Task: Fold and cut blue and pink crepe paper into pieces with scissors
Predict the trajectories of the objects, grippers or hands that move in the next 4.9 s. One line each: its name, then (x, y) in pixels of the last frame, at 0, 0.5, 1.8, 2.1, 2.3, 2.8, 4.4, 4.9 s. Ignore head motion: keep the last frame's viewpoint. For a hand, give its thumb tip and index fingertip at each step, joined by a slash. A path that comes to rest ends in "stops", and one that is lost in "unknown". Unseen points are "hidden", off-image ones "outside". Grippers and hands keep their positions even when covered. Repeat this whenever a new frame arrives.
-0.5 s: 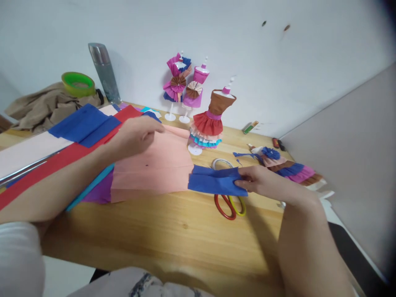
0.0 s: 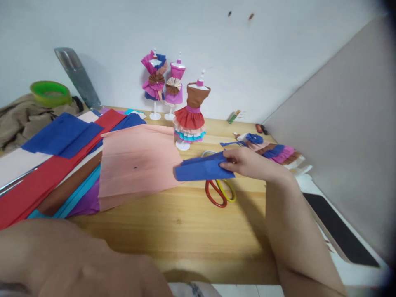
pink crepe paper sheet: (137, 163) (140, 156) (139, 159) (139, 159) (139, 159) (139, 159) hidden (137, 174)
small folded blue crepe paper: (203, 168) (212, 155) (213, 150) stops
red and yellow scissors: (218, 189) (218, 189) (213, 181) (213, 186) (211, 187) (209, 200) (203, 180) (221, 196)
white tape roll: (209, 154) (209, 154) (209, 154) (216, 169) (220, 167) (218, 167) (209, 164) (209, 164)
right hand: (221, 165)/(232, 168) (230, 158)/(235, 159) (217, 185)/(219, 182) (215, 186)/(218, 183) (217, 190)/(215, 187) (213, 207)/(204, 193) (202, 185)/(197, 174) (223, 190)/(221, 179)

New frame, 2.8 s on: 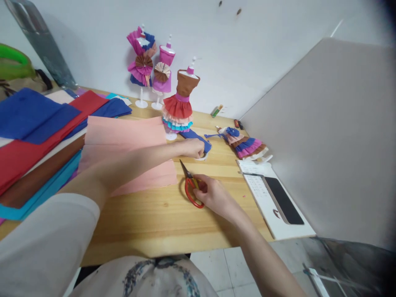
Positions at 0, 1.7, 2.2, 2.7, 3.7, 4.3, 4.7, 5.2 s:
pink crepe paper sheet: (127, 144) hidden (127, 158) (125, 164) (128, 166) (130, 172) (131, 172) (135, 171)
red and yellow scissors: (192, 184) (188, 167) (204, 180) stops
right hand: (196, 191)/(188, 180) (186, 172)/(183, 162) (205, 176)/(203, 167) (156, 178)/(159, 176) (166, 175)/(169, 171) (167, 180)/(171, 178) (170, 181)/(177, 177) (170, 182)/(177, 177)

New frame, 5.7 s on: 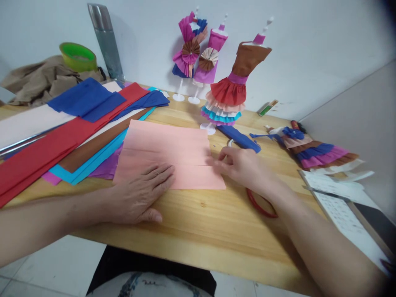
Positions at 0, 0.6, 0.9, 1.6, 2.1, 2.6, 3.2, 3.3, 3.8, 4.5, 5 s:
left hand: (162, 223)/(175, 179) (158, 202)/(164, 165) (159, 199)/(164, 165) (135, 135)/(139, 129) (157, 149)/(168, 139) (158, 149)/(169, 140) (147, 203)/(164, 169) (146, 199)/(163, 164) (143, 211)/(161, 169) (165, 233)/(180, 186) (163, 232)/(179, 186)
right hand: (214, 163)/(219, 165) (178, 208)/(169, 173) (185, 191)/(176, 170) (183, 179)/(171, 160) (137, 219)/(120, 182) (136, 227)/(117, 190) (140, 217)/(133, 201) (141, 210)/(133, 199) (183, 184)/(170, 168) (189, 187)/(181, 156) (200, 184)/(188, 162)

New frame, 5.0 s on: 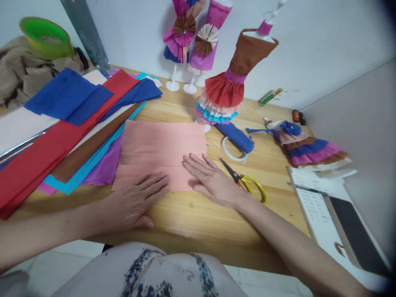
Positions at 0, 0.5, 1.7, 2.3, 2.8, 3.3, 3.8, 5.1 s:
pink crepe paper sheet: (163, 154) (165, 156) (166, 157) (165, 156) (165, 156) (165, 156) (165, 156) (163, 145)
right hand: (190, 187)/(180, 165) (195, 168)/(189, 167) (196, 167)/(189, 168) (196, 178)/(183, 173) (179, 216)/(171, 181) (184, 211)/(181, 177) (180, 214)/(172, 182) (201, 138)/(197, 126)

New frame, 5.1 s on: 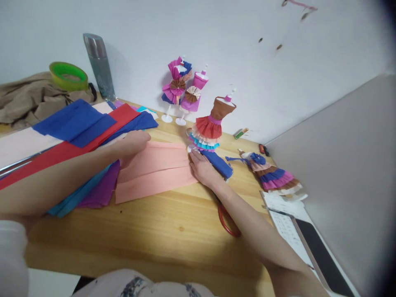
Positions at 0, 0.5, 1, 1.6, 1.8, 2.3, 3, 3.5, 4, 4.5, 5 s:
pink crepe paper sheet: (158, 167) (168, 160) stops
red and yellow scissors: (225, 215) (225, 215) (225, 215) (225, 203) (224, 206) (226, 204) (236, 200) (225, 199) stops
mini mannequin with brown top and ruffled skirt: (212, 125) (228, 130) stops
left hand: (143, 144)/(145, 146) (162, 138)/(165, 139) (165, 192)/(172, 191) (169, 210)/(179, 208) (182, 225)/(188, 204) (180, 204)/(187, 191) (180, 227)/(191, 198) (167, 178)/(177, 177) (169, 178)/(179, 175) (166, 178)/(178, 174) (169, 178)/(178, 174)
right hand: (191, 163)/(188, 152) (199, 165)/(198, 156) (191, 191)/(181, 178) (224, 203)/(218, 192) (233, 214)/(226, 197) (233, 212)/(223, 194) (230, 208)/(223, 195) (227, 203)/(222, 186) (180, 217)/(176, 183) (170, 226)/(166, 189) (171, 225)/(166, 192)

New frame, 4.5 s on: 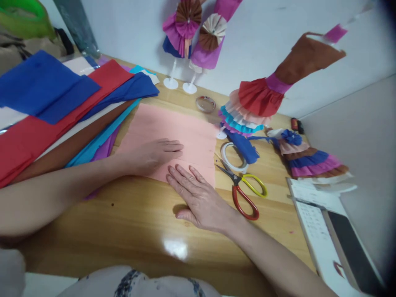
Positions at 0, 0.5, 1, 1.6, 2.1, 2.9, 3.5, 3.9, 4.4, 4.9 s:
left hand: (167, 162)/(183, 157) (171, 163)/(183, 156) (175, 189)/(196, 172) (156, 185)/(169, 150) (143, 204)/(158, 165) (158, 176)/(177, 153) (160, 177)/(179, 155) (159, 178)/(178, 155) (149, 165)/(170, 151) (133, 180)/(150, 176)
right hand: (172, 218)/(167, 176) (173, 218)/(168, 179) (173, 217)/(166, 183) (174, 211)/(166, 182) (177, 209)/(167, 182) (162, 232)/(154, 184) (160, 230)/(154, 184) (160, 231)/(155, 184) (160, 228)/(154, 185) (161, 225)/(155, 185)

